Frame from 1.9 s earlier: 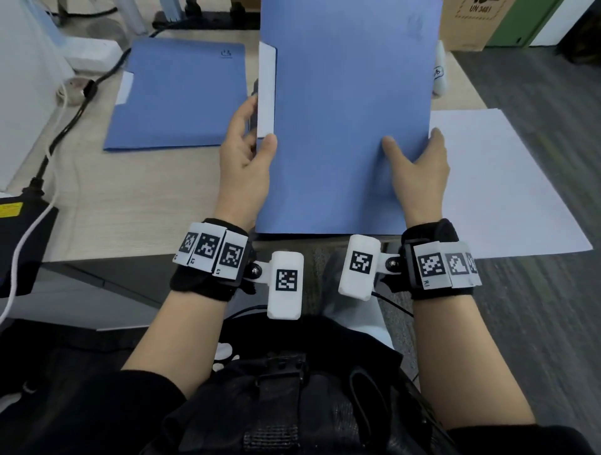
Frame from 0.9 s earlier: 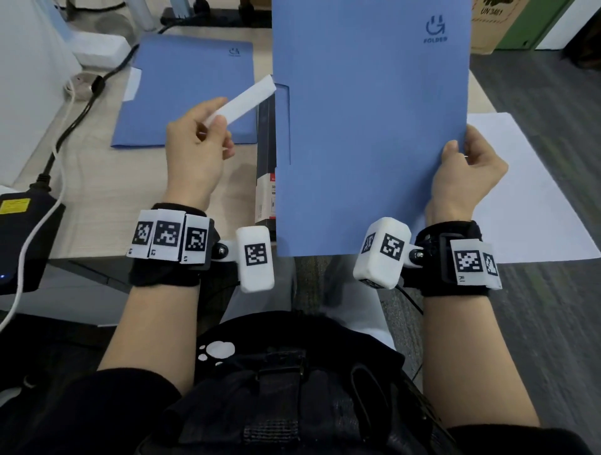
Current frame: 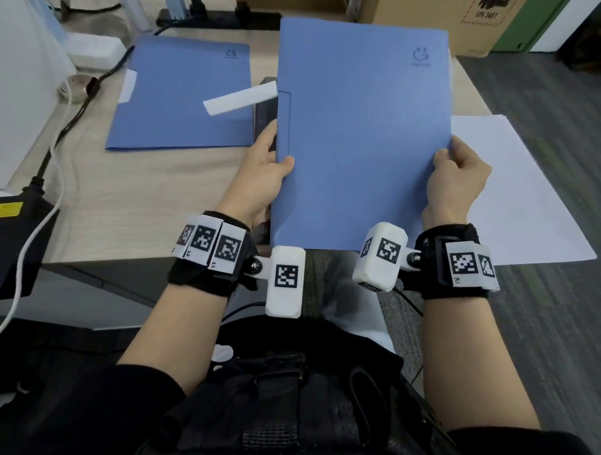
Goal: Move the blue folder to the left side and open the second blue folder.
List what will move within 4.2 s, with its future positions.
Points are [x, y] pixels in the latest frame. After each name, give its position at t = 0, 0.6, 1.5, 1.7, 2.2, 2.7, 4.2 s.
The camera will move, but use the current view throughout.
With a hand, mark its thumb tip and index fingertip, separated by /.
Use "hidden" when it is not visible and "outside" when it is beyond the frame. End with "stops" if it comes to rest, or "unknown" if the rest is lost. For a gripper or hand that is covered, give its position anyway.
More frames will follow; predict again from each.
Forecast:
blue folder with white clip: [362, 136] [361, 146] [388, 138] [358, 134] [295, 137] [279, 148] [295, 151]
left hand: [292, 158]/[298, 120] [293, 158]/[303, 126] [316, 166]/[332, 144] [303, 162]/[311, 144] [187, 100]/[245, 120] [56, 120]/[69, 107] [294, 196]/[271, 150]
right hand: [437, 159]/[435, 165] [446, 168]/[444, 165] [496, 102]/[452, 86] [443, 80]/[395, 59] [245, 116]/[241, 99] [221, 171]/[240, 140] [288, 162]/[296, 132]

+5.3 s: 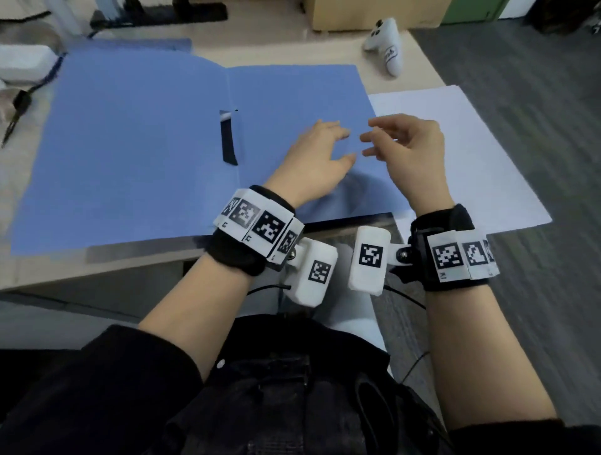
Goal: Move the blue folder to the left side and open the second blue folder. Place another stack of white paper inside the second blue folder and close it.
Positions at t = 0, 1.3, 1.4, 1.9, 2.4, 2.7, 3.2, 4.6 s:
stack of white paper: [465, 158] [431, 160] [426, 158] [421, 153] [424, 154] [427, 154] [423, 153] [462, 103]
left hand: [352, 153]/[346, 128] [434, 157]/[429, 161] [437, 150]/[432, 159] [443, 148]/[449, 151] [441, 148]/[448, 152] [437, 150]/[444, 153] [438, 147]/[448, 149] [399, 110]/[414, 105]
right hand: [376, 132]/[369, 124] [487, 162]/[493, 152] [469, 158]/[476, 153] [447, 160]/[464, 139] [455, 158]/[468, 138] [486, 155]/[484, 132] [444, 168]/[468, 141] [562, 152]/[565, 100]

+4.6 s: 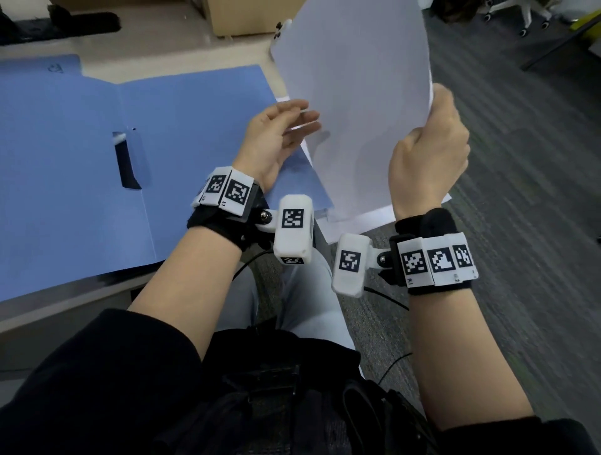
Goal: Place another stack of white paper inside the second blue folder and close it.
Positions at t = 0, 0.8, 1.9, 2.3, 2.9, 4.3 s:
blue folder with white clip: [133, 164] [133, 164] [133, 164] [160, 166] [166, 166] [178, 161]
stack of white paper: [362, 99] [243, 68] [213, 106] [206, 136] [205, 147] [194, 163]
left hand: [296, 113]/[307, 108] [147, 90]/[160, 99] [124, 168]/[121, 143] [118, 187]/[136, 162] [121, 192]/[147, 171] [26, 212]/[41, 184]
right hand: [435, 139]/[431, 91] [300, 136]/[301, 131] [270, 150]/[278, 151] [263, 163]/[276, 171] [253, 174]/[269, 168] [117, 225]/[138, 193]

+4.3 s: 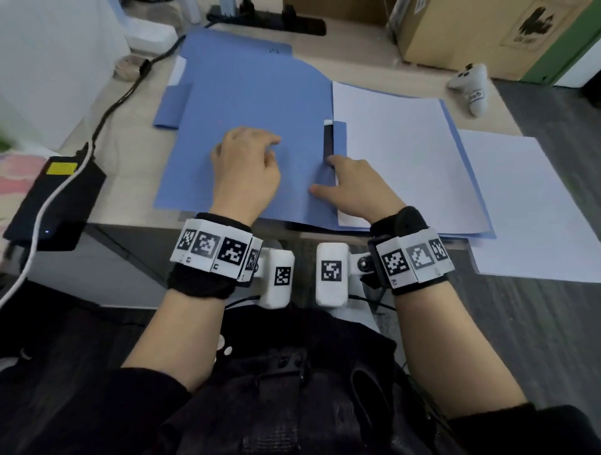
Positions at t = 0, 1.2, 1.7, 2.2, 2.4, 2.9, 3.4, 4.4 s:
blue folder with white clip: [331, 152] [338, 143] [448, 133] [430, 163] [421, 164] [418, 159] [422, 140] [411, 150]
left hand: [265, 150]/[275, 134] [283, 107]/[311, 98] [366, 162]/[383, 144] [369, 176]/[380, 167] [366, 184]/[374, 169] [361, 178]/[355, 137] [344, 160]/[335, 119] [283, 106]/[285, 118]
right hand: [312, 184]/[327, 166] [327, 132]/[321, 163] [547, 123]/[462, 117] [501, 189]/[511, 174] [490, 200]/[502, 186] [455, 179]/[481, 184] [471, 163]/[482, 164] [461, 158]/[473, 158]

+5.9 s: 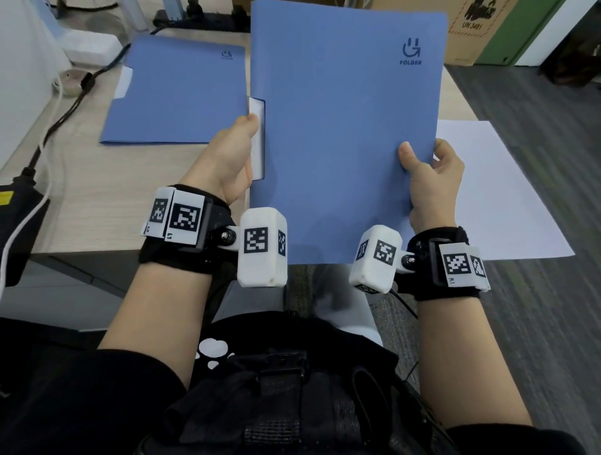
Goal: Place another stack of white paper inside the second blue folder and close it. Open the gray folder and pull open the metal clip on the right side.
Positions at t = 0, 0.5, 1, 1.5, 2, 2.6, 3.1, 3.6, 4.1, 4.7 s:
blue folder with white clip: [343, 136] [301, 139] [240, 135] [185, 90] [186, 92] [183, 91] stops
gray folder with metal clips: [325, 148] [325, 148] [325, 148] [325, 148] [325, 148] [325, 148] [325, 148] [322, 155] [340, 163] [363, 146]
left hand: [254, 116]/[281, 121] [196, 105]/[248, 134] [155, 173]/[176, 151] [110, 118]/[125, 95] [117, 108]/[119, 107] [129, 99]/[128, 88] [226, 118]/[230, 107] [277, 158]/[268, 146] [287, 170]/[272, 144] [302, 146]/[274, 120]
right hand: [401, 146]/[409, 145] [357, 130]/[359, 128] [288, 127]/[295, 107] [225, 98]/[227, 91] [205, 93]/[230, 89] [221, 88]/[233, 77] [273, 101]/[270, 92] [364, 155]/[372, 141] [391, 176]/[406, 158] [439, 160]/[445, 142]

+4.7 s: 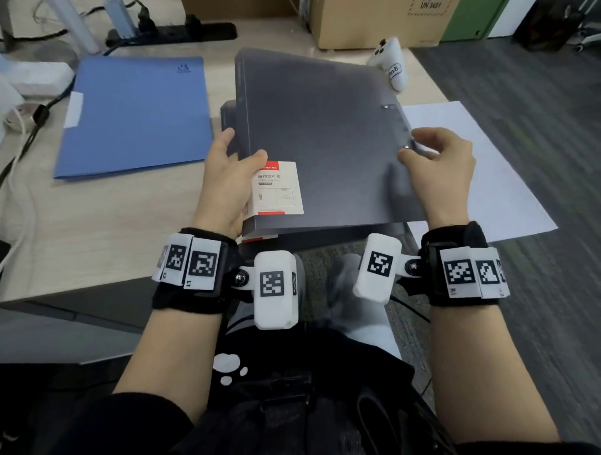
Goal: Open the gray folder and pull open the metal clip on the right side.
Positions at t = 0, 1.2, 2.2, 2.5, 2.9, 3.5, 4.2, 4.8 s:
gray folder with metal clips: [327, 145] [356, 132] [250, 176] [260, 177] [277, 170] [279, 166] [282, 172] [281, 172]
left hand: [262, 155]/[231, 131] [299, 160]/[298, 163] [55, 158]/[85, 143] [73, 202]/[97, 190] [93, 211]/[100, 213] [109, 198]/[107, 194] [79, 146]/[106, 153] [118, 115]/[123, 137]
right hand: [405, 150]/[410, 131] [525, 74]/[454, 39] [126, 144]/[119, 144] [146, 151]/[151, 140] [184, 178]/[223, 133] [186, 187]/[222, 138] [186, 187]/[223, 140] [199, 177]/[227, 136]

